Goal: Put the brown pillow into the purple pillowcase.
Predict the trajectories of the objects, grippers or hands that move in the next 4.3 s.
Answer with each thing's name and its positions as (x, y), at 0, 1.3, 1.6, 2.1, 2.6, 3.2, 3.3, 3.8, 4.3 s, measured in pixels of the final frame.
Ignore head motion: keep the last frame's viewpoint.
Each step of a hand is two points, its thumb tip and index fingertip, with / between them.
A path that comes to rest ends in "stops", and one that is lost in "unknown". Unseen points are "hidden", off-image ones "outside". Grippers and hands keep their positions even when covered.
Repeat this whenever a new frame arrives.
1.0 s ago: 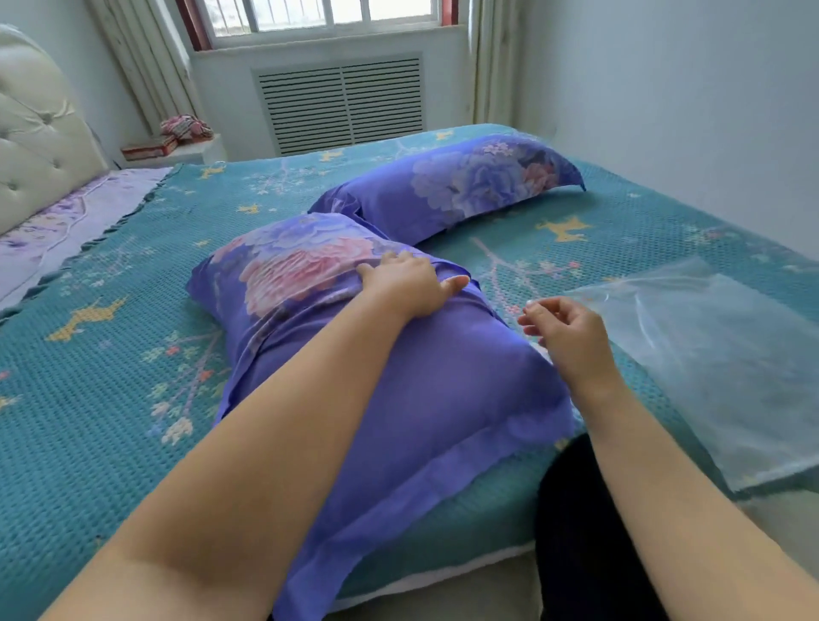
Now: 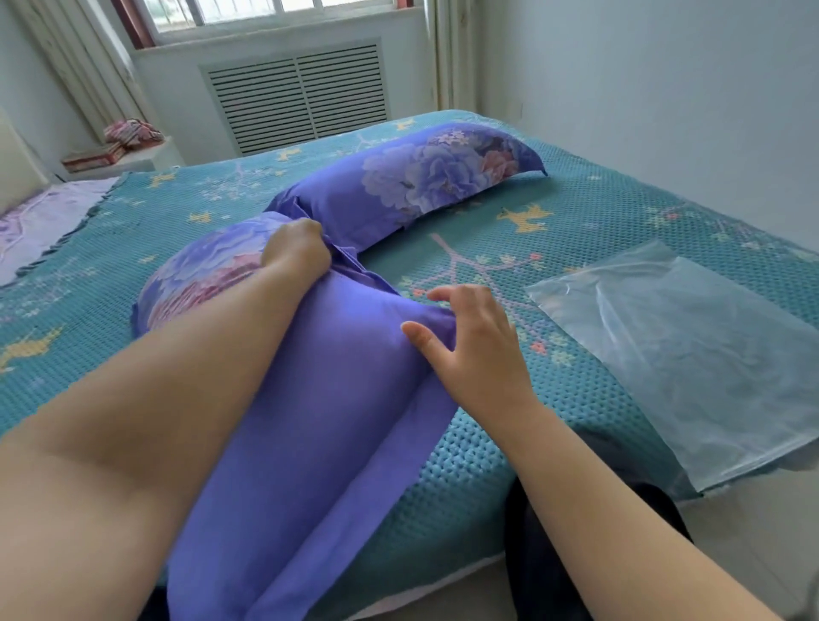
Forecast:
pillow in purple floral pillowcase: (307, 352) (314, 364) (324, 361) (319, 342) (315, 363) (315, 378) (312, 379) (338, 366) (338, 364)
left hand: (321, 248)/(318, 246) (201, 337)/(187, 340) (175, 370)/(186, 366) (187, 331)/(182, 332) (165, 355)/(154, 341) (196, 347)/(195, 344) (208, 351)/(207, 342) (196, 394)/(195, 371) (160, 450)/(174, 444)
right hand: (408, 322)/(433, 294) (290, 343)/(278, 312) (320, 297)/(320, 303) (337, 239)/(336, 235) (233, 362)/(252, 319) (267, 335)/(272, 314) (267, 338)/(256, 320) (397, 292)/(396, 300) (443, 331)/(459, 330)

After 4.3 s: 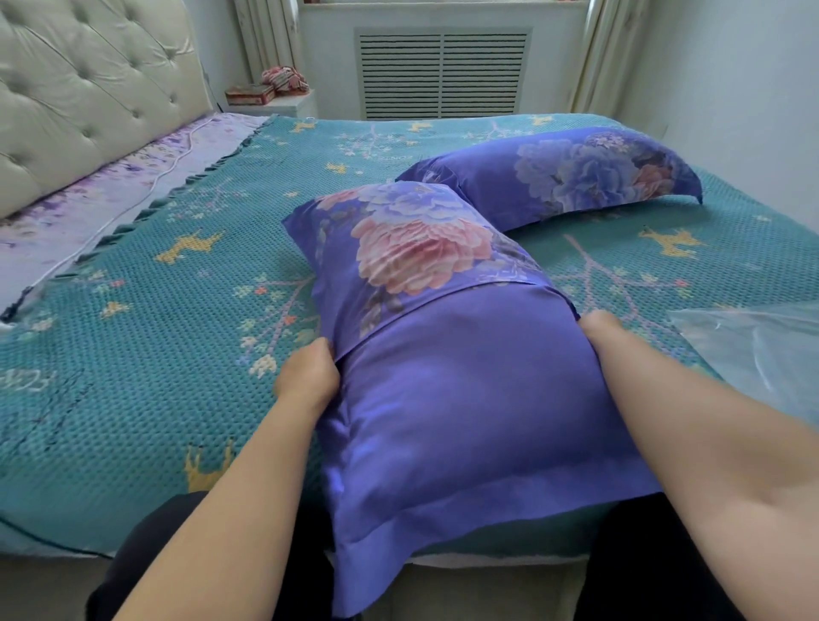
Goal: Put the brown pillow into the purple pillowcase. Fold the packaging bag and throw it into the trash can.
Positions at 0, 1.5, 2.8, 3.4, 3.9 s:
pillow in purple floral pillowcase: (448, 333) (462, 133) (385, 221) stops
clear plastic packaging bag: (761, 356) hidden outside (731, 397) (781, 393)
left hand: (317, 356)/(324, 355) (388, 243)/(380, 231) (642, 351)/(641, 381) (643, 356)/(646, 369) (632, 293)/(655, 296)
right hand: (578, 329)/(590, 333) (435, 89)/(418, 78) (772, 401)/(766, 400) outside outside

